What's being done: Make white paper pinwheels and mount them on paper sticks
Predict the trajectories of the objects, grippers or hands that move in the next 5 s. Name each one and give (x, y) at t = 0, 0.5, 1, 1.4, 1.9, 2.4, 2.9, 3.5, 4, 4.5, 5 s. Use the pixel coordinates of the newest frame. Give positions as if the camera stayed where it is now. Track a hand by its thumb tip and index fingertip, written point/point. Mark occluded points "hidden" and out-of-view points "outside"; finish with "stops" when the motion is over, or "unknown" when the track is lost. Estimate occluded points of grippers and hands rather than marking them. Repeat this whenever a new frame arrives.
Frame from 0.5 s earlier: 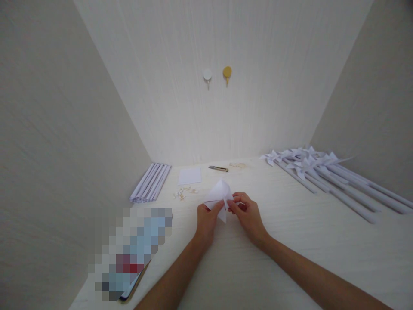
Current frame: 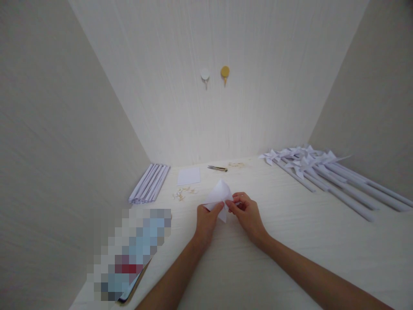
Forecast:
white paper pinwheel head: (223, 200) (222, 200) (221, 199) (223, 201) (223, 213) (222, 208) (217, 202) (220, 202) (221, 202) (221, 202) (224, 201)
left hand: (224, 202)/(225, 204) (223, 202)/(223, 203) (223, 202)/(223, 200) (225, 202)/(224, 199) (224, 212)/(225, 210) (221, 207)/(221, 205) (218, 201)/(218, 201) (220, 202)/(219, 205) (223, 203)/(220, 207) stops
right hand: (226, 201)/(230, 207) (226, 200)/(230, 207) (226, 203)/(234, 196) (228, 203)/(239, 187) (227, 212)/(230, 184) (228, 207)/(231, 184) (223, 211)/(223, 210) (224, 202)/(225, 211) (225, 202)/(227, 212) (224, 203)/(226, 209) (228, 201)/(239, 194)

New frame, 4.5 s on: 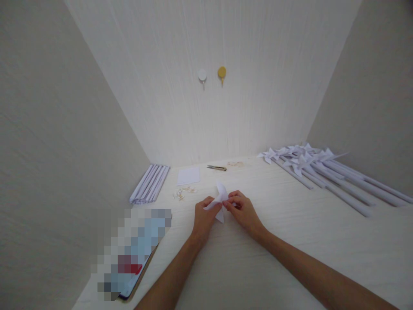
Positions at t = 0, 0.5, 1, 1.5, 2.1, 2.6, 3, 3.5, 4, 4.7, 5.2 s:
white paper pinwheel head: (220, 201) (223, 199) (226, 210) (217, 202) (219, 199) (221, 197) (222, 197) (222, 196) (226, 198) (228, 208) (224, 227)
left hand: (223, 203)/(222, 206) (224, 202)/(224, 199) (225, 210)/(223, 215) (216, 200)/(217, 202) (219, 199)/(219, 198) (222, 201)/(225, 202) (223, 203)/(225, 206) (222, 203)/(225, 203) (222, 205)/(226, 205) (224, 209)/(228, 210) (218, 226)/(227, 225)
right hand: (223, 202)/(225, 208) (227, 199)/(238, 192) (226, 210)/(231, 184) (229, 204)/(230, 191) (223, 205)/(222, 205) (224, 201)/(226, 206) (225, 201)/(226, 207) (226, 200)/(228, 197) (224, 204)/(224, 203) unknown

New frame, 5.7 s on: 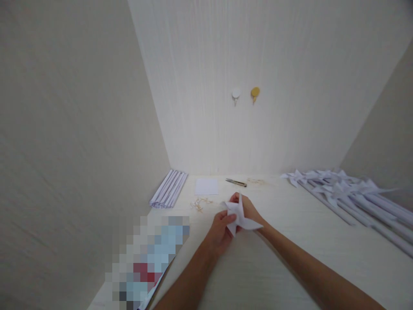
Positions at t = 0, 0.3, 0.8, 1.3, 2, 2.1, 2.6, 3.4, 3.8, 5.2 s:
white paper pinwheel head: (238, 216) (230, 204) (238, 208) (239, 208) (240, 210) (240, 210) (245, 214) (245, 215) (245, 214) (241, 213)
small wooden pin: hidden (252, 203) (243, 215) (242, 214) hidden hidden hidden hidden hidden hidden
left hand: (239, 215)/(238, 213) (230, 207)/(231, 211) (237, 212)/(236, 220) (238, 214)/(239, 219) (239, 215)/(241, 218) (239, 216)/(242, 218) (242, 219)/(246, 221) (242, 219)/(246, 224) (241, 218)/(244, 224) (238, 217)/(241, 222)
right hand: (229, 204)/(231, 204) (255, 203)/(253, 200) (246, 214)/(246, 223) (246, 214)/(248, 224) (245, 215)/(249, 226) (246, 215)/(249, 227) (249, 214)/(250, 227) (250, 215)/(251, 229) (247, 215)/(250, 228) (243, 218)/(239, 225)

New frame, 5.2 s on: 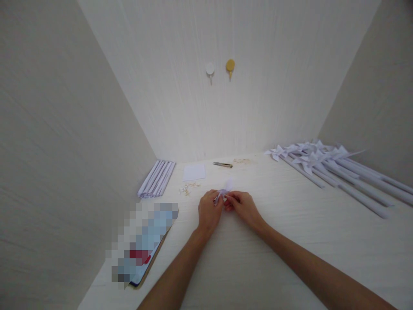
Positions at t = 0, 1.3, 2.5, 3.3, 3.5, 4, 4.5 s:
right hand: (225, 196)/(223, 202) (228, 194)/(229, 204) stops

